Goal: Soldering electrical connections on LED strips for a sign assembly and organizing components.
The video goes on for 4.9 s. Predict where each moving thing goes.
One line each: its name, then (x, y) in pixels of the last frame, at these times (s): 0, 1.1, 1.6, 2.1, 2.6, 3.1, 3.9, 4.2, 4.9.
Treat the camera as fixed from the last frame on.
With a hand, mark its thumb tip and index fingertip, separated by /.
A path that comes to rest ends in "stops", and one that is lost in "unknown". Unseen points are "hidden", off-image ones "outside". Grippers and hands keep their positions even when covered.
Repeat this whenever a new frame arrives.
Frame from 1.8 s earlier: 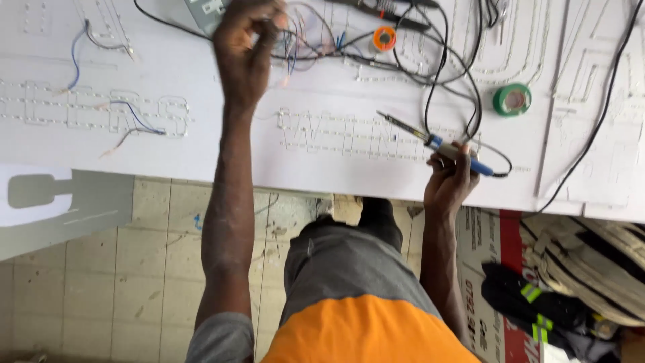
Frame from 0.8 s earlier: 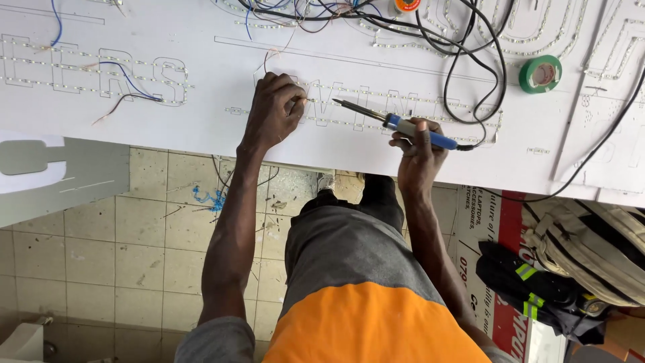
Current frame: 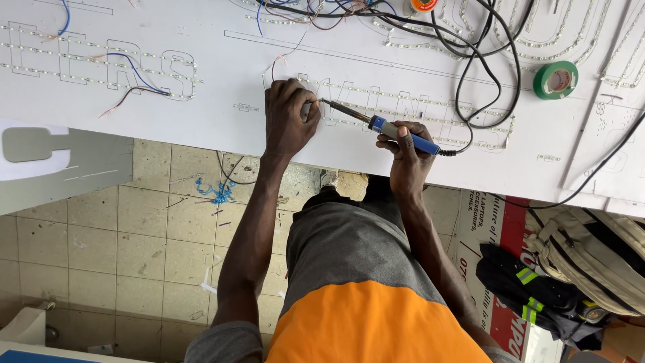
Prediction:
blue and grey soldering iron: (378, 124) (378, 125) (378, 124) (378, 124) (488, 85) (473, 75) (439, 108) (431, 108) (423, 99)
right hand: (403, 128)/(398, 126) (403, 129)/(398, 127) (404, 128)/(398, 126) (406, 129)/(400, 127) (521, 98)/(514, 88) (510, 83)/(502, 85) (474, 114)/(462, 112) (466, 112)/(455, 110) (463, 97)/(452, 98)

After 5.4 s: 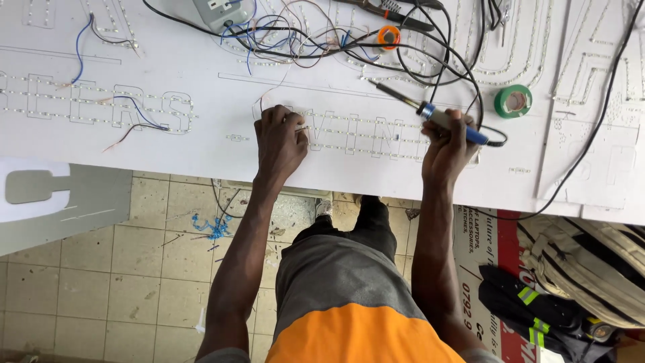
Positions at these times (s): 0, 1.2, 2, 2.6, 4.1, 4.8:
blue and grey soldering iron: (427, 110) (395, 129) (391, 134) (366, 139) (360, 142) (361, 141)
short dark lead wire: (279, 121) (268, 98) stops
short blue lead wire: hidden (254, 58) (298, 114) (290, 124) (293, 127) (295, 127)
left hand: (299, 135)/(301, 127) (243, 75)/(255, 55) (296, 115)/(301, 115) (292, 127)/(296, 126) (298, 128)/(300, 131) (298, 128)/(300, 133)
right hand: (459, 111)/(453, 116) (420, 127)/(414, 130) (419, 133)/(409, 134) (392, 134)/(386, 137) (385, 139)/(382, 143) (385, 140)/(382, 143)

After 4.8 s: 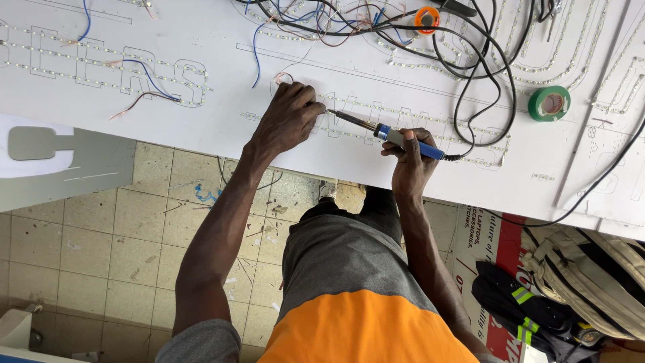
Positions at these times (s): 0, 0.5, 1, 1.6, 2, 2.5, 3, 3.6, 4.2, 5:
blue and grey soldering iron: (382, 131) (381, 132) (392, 128) (442, 91) (429, 110) (424, 125) (436, 131) (452, 134) (630, 137) outside
short blue lead wire: (313, 109) (313, 108) (313, 108) (313, 107) (313, 106) (312, 108) (314, 106) (315, 108) (299, 94) (299, 94)
left hand: (316, 110)/(317, 115) (314, 111)/(317, 116) (314, 111)/(317, 117) (314, 113)/(317, 117) (313, 112)/(316, 117) (311, 111)/(315, 116) (313, 112)/(314, 116) (312, 109)/(317, 109) (494, 111)/(508, 112) outside
right hand: (408, 132)/(404, 135) (408, 132)/(404, 135) (424, 128)/(418, 131) (475, 90)/(468, 99) (462, 111)/(453, 116) (457, 126)/(449, 129) (470, 135)/(460, 136) (486, 140)/(471, 137) (624, 183)/(626, 158) outside

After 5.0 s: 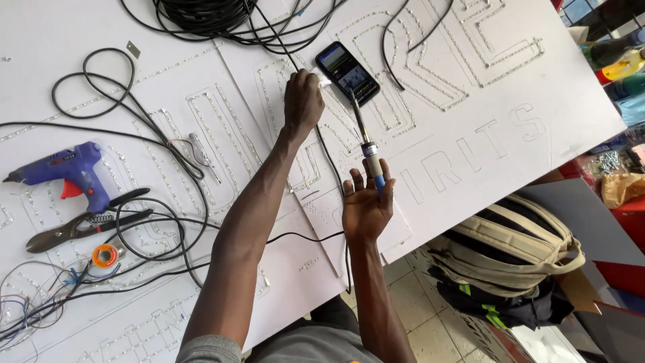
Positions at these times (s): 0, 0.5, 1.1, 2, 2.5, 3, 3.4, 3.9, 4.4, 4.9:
blue and grey soldering iron: (369, 149) (291, 175) (163, 292) (156, 320) (198, 325) (161, 352) outside outside outside outside
white tissue: (321, 79) (238, 142) (73, 271) (48, 325) (91, 317) stops
left hand: (318, 87)/(317, 87) (221, 156)/(226, 150) (48, 310)/(40, 314) outside (49, 350)/(45, 332) outside outside outside outside outside
right hand: (395, 181)/(382, 160) (325, 193)/(310, 177) (198, 295)/(182, 284) (187, 316)/(173, 320) (226, 326)/(213, 331) (194, 346)/(178, 356) outside outside outside outside

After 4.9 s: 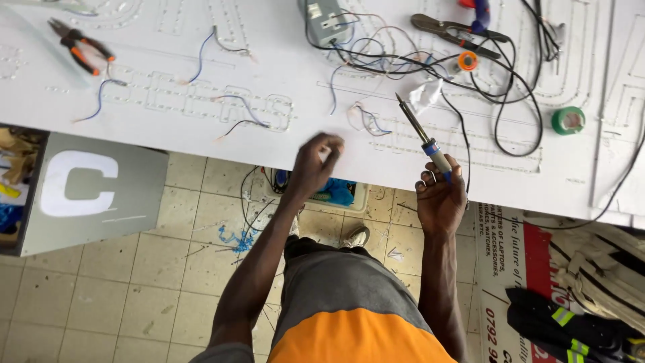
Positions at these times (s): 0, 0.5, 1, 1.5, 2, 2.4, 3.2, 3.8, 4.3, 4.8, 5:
blue and grey soldering iron: (430, 147) (452, 158) (444, 154) (495, 154) (492, 152) (524, 144) (519, 110) (539, 82) (530, 77) (499, 92) (511, 92)
bunch of short blue and brown wires: hidden (350, 70) (337, 52) (397, 131) (458, 178) (492, 169) (486, 132) (510, 109) (498, 104) (468, 122) (432, 117)
left hand: (341, 144)/(342, 141) (341, 71)/(344, 71) (338, 55)/(336, 54) (392, 131)/(392, 131) (462, 178)/(462, 177) (415, 113)/(411, 102) (411, 53)/(413, 51) (410, 56)/(418, 53) (428, 82)/(424, 80) (462, 117)/(463, 122) (429, 96)/(430, 102)
right hand: (458, 169)/(446, 156) (479, 181)/(466, 167) (470, 180)/(458, 166) (498, 198)/(498, 177) (467, 182)/(476, 182) (501, 173)/(504, 174) (494, 134)/(499, 133) (516, 113)/(523, 115) (505, 106)/(510, 106) (480, 122)/(486, 122) (487, 122)/(493, 119)

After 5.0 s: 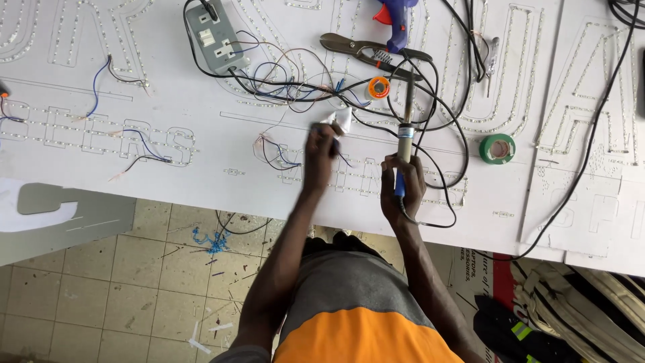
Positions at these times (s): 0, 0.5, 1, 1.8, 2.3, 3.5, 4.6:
blue and grey soldering iron: (406, 131) (376, 82) (376, 95) (324, 137) (337, 163) (455, 214) (606, 233)
bunch of short blue and brown wires: (338, 149) (318, 131) (272, 143) (233, 187) (240, 202) (338, 210) (517, 202)
left hand: (333, 128)/(336, 133) (312, 117)/(315, 120) (264, 127)/(273, 133) (222, 165)/(225, 159) (231, 182)/(235, 176) (335, 190)/(344, 187) (526, 190)/(529, 193)
right hand: (384, 161)/(387, 160) (349, 124)/(354, 114) (355, 132)/(355, 125) (308, 170)/(308, 168) (320, 189)/(319, 187) (460, 251)/(455, 230) (622, 278)/(621, 250)

